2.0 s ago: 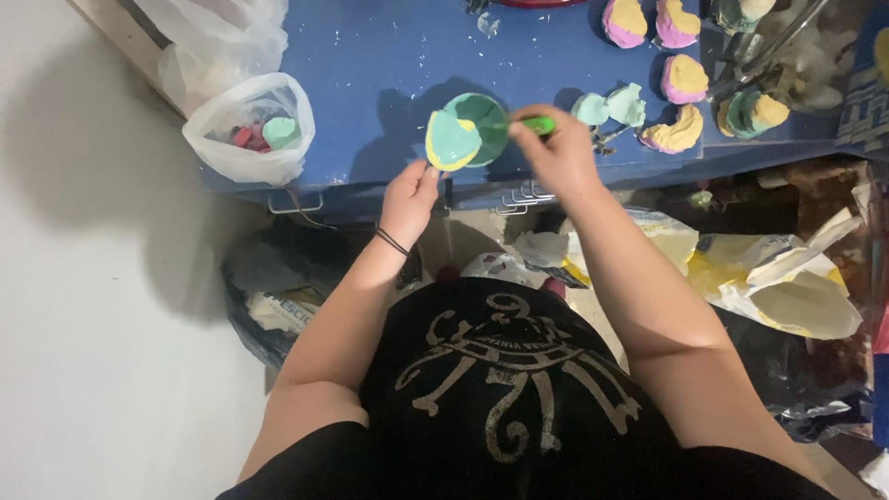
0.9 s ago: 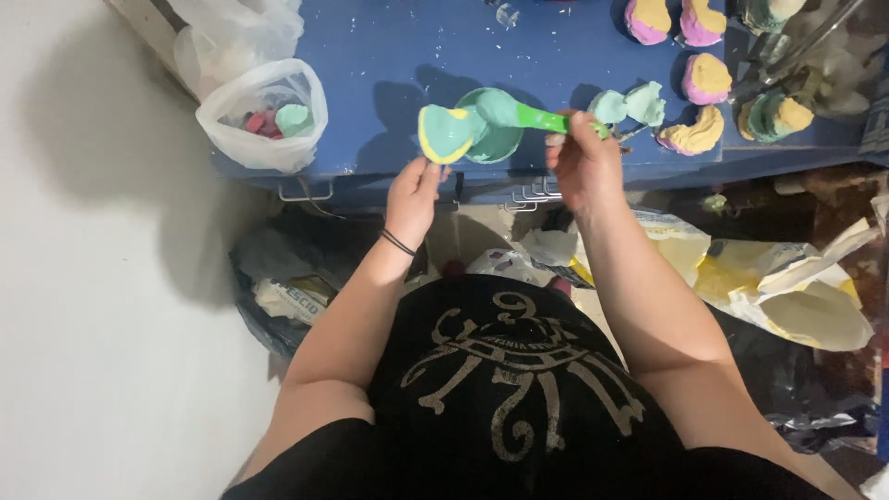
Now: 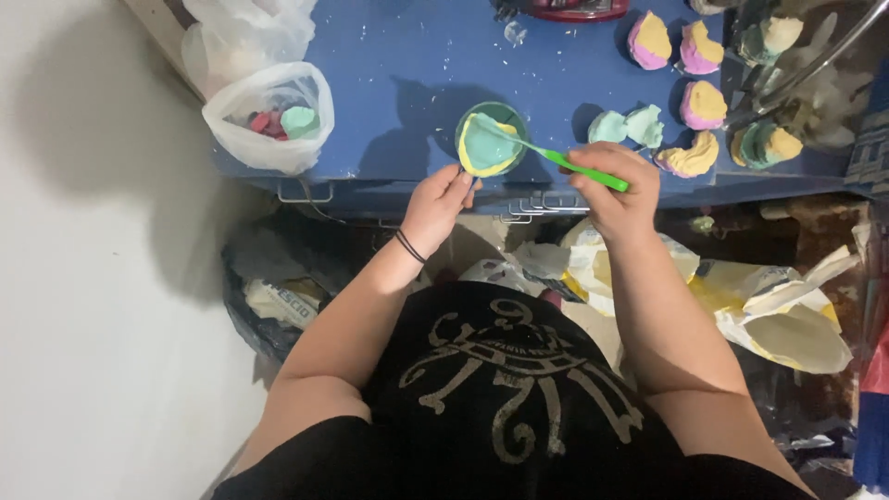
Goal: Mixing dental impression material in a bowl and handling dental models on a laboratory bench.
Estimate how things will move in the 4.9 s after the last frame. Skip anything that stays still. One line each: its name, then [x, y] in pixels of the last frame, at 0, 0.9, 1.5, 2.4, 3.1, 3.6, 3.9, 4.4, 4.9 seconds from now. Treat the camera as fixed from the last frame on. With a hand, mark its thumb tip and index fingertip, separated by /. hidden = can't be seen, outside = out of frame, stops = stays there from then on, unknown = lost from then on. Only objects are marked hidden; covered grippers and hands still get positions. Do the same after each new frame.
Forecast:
yellow full-arch impression tray filled with teal plaster: [486, 146] [478, 141] [454, 131] [477, 146] [476, 146] [445, 127] [446, 129] [472, 145] [482, 149]
green mixing spatula: [553, 156] [552, 154] [522, 158] [534, 160] [545, 160] [517, 164] [530, 167] [534, 151] [538, 167]
left hand: [466, 173]/[478, 187] [457, 167]/[469, 189] [449, 160]/[462, 164] [460, 177]/[470, 191] [458, 176]/[470, 193] [440, 157]/[451, 157] [441, 159]/[452, 157] [454, 172]/[462, 183] [461, 176]/[471, 185]
right hand: [559, 179]/[565, 160] [562, 174]/[566, 155] [526, 161]/[527, 153] [541, 182]/[549, 162] [559, 179]/[564, 164] [520, 168]/[521, 158] [551, 160]/[549, 156] [544, 162]/[556, 147] [550, 194]/[550, 175]

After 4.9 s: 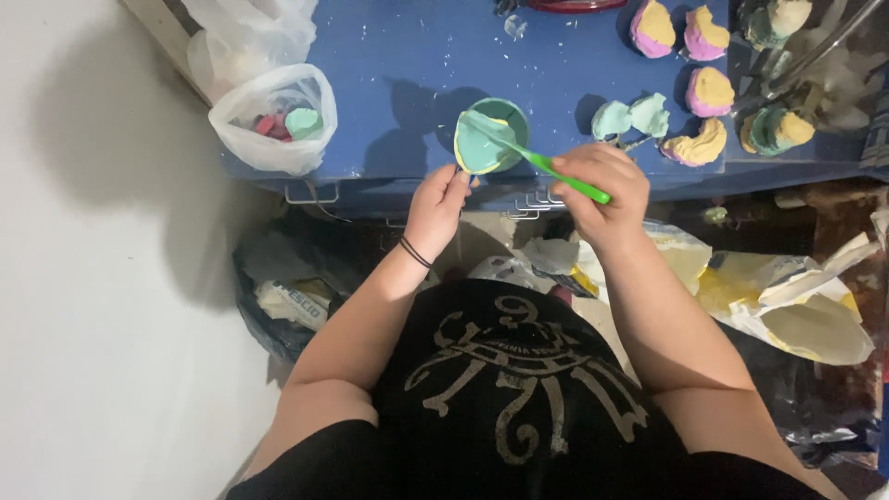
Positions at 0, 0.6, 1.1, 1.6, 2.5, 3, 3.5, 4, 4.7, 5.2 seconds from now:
yellow full-arch impression tray filled with teal plaster: [482, 144] [476, 139] [478, 136] [483, 141] [484, 140] [480, 142] [478, 141] [419, 164] [384, 421] outside
green mixing spatula: [536, 160] [561, 151] [547, 145] [532, 134] [536, 151] [542, 149] [551, 156] [526, 147] [547, 188] hidden
left hand: [462, 172]/[472, 181] [459, 166]/[472, 186] [462, 166]/[473, 181] [461, 171]/[474, 182] [463, 171]/[476, 184] [461, 173]/[474, 187] [458, 174]/[472, 186] [409, 196]/[428, 208] [407, 474]/[427, 458] outside
right hand: [549, 186]/[549, 167] [574, 176]/[579, 157] [555, 160]/[562, 143] [542, 150]/[546, 131] [549, 168]/[552, 151] [554, 167]/[556, 148] [563, 178]/[567, 159] [545, 148]/[545, 144] [538, 316]/[532, 287] outside

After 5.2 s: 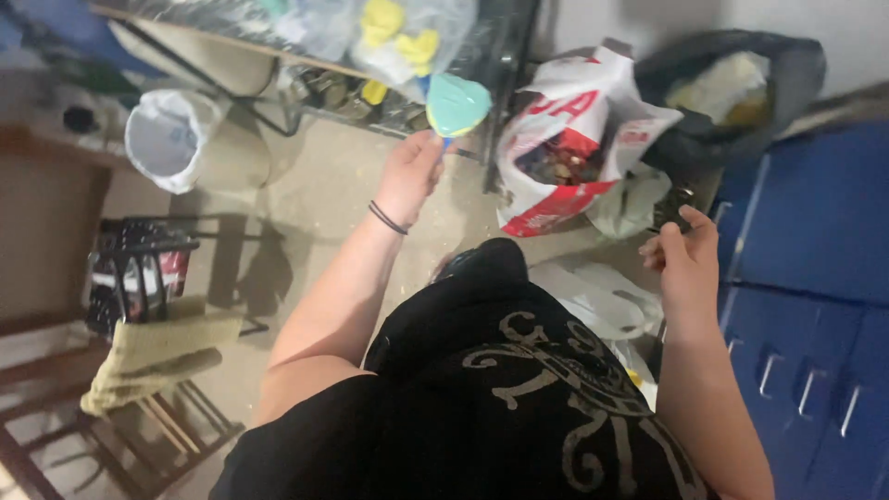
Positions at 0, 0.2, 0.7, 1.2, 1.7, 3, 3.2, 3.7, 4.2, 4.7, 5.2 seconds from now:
yellow full-arch impression tray filled with teal plaster: [456, 106] [356, 93] [324, 17] [325, 22] [325, 21] [325, 21] [325, 21] hidden hidden hidden hidden
yellow horseshoe-shaped impression tray: [418, 50] [418, 50] [418, 50] [418, 47] [416, 35] [611, 133] [609, 118] [836, 255] outside outside outside
left hand: [439, 136]/[451, 146] [346, 123]/[361, 132] [304, 35]/[310, 49] [299, 36]/[306, 57] [342, 86]/[346, 88] [578, 135]/[584, 144] [595, 124]/[578, 122] [825, 256]/[802, 260] outside outside outside
right hand: [673, 224]/[682, 212] [598, 196]/[609, 178] [427, 113]/[430, 112] [419, 78]/[419, 106] [426, 59]/[419, 87] [580, 314]/[581, 305] [661, 380]/[662, 371] [824, 437]/[823, 427] outside outside outside

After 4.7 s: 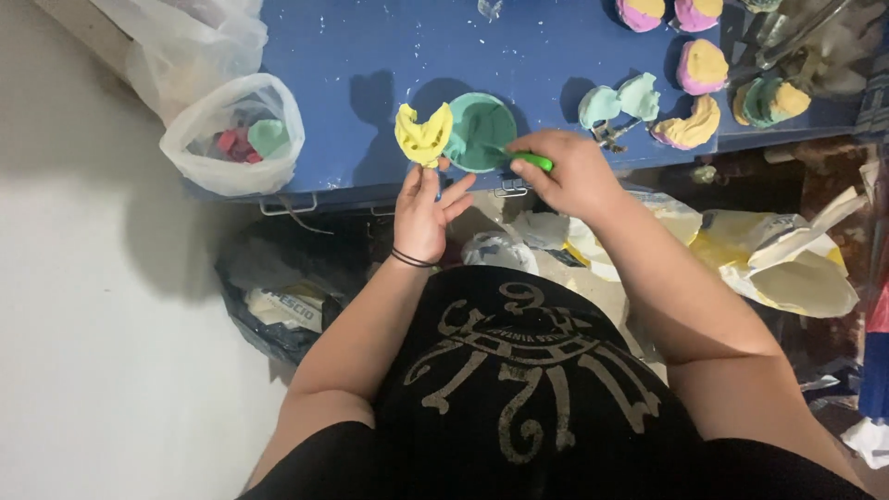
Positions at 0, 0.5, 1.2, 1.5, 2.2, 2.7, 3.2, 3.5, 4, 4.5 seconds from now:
green mixing spatula: [514, 156] [514, 151] [521, 163] [520, 166] [519, 165] [531, 144] [504, 136] [504, 132] [512, 126] [509, 125]
yellow horseshoe-shaped impression tray: [422, 136] [402, 138] [461, 135] [457, 138] [440, 136] [425, 134] [404, 144] [409, 142] [463, 161] [466, 161]
left hand: [427, 167]/[439, 156] [406, 166]/[417, 160] [450, 171]/[459, 161] [443, 170]/[456, 166] [426, 173]/[436, 167] [413, 168]/[428, 164] [395, 173]/[414, 175] [399, 174]/[417, 174] [451, 190]/[464, 199] [452, 186]/[464, 193]
right hand: [511, 160]/[510, 146] [550, 138]/[529, 143] [523, 186]/[526, 164] [525, 182]/[527, 168] [524, 181]/[526, 163] [537, 158]/[538, 144] [501, 140]/[500, 133] [497, 137]/[499, 126] [509, 125]/[508, 120] [503, 121]/[506, 116]

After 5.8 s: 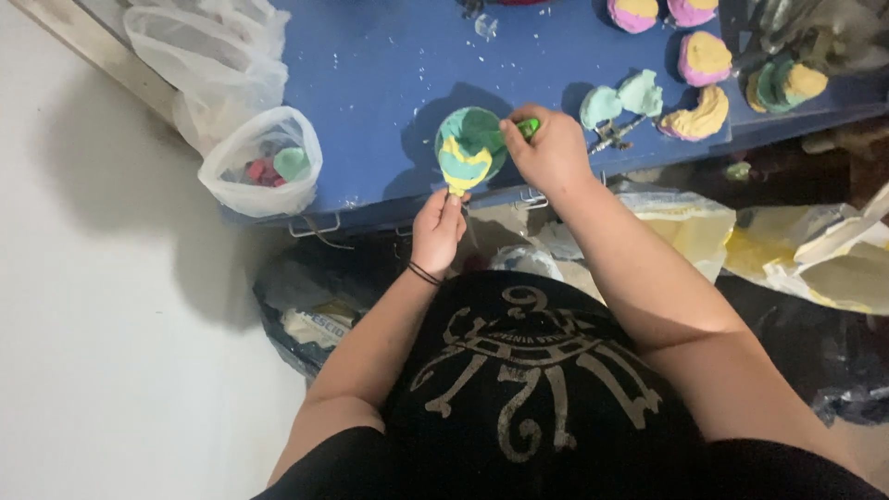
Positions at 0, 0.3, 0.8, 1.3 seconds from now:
yellow horseshoe-shaped impression tray: [464, 167] [459, 163] [463, 162] [448, 157]
left hand: [453, 195]/[468, 200] [449, 192]/[463, 196] [450, 189]/[465, 195] [446, 190]/[454, 188]
right hand: [507, 127]/[510, 125] [506, 127]/[509, 125] [509, 125]/[511, 122] [511, 130]/[529, 118]

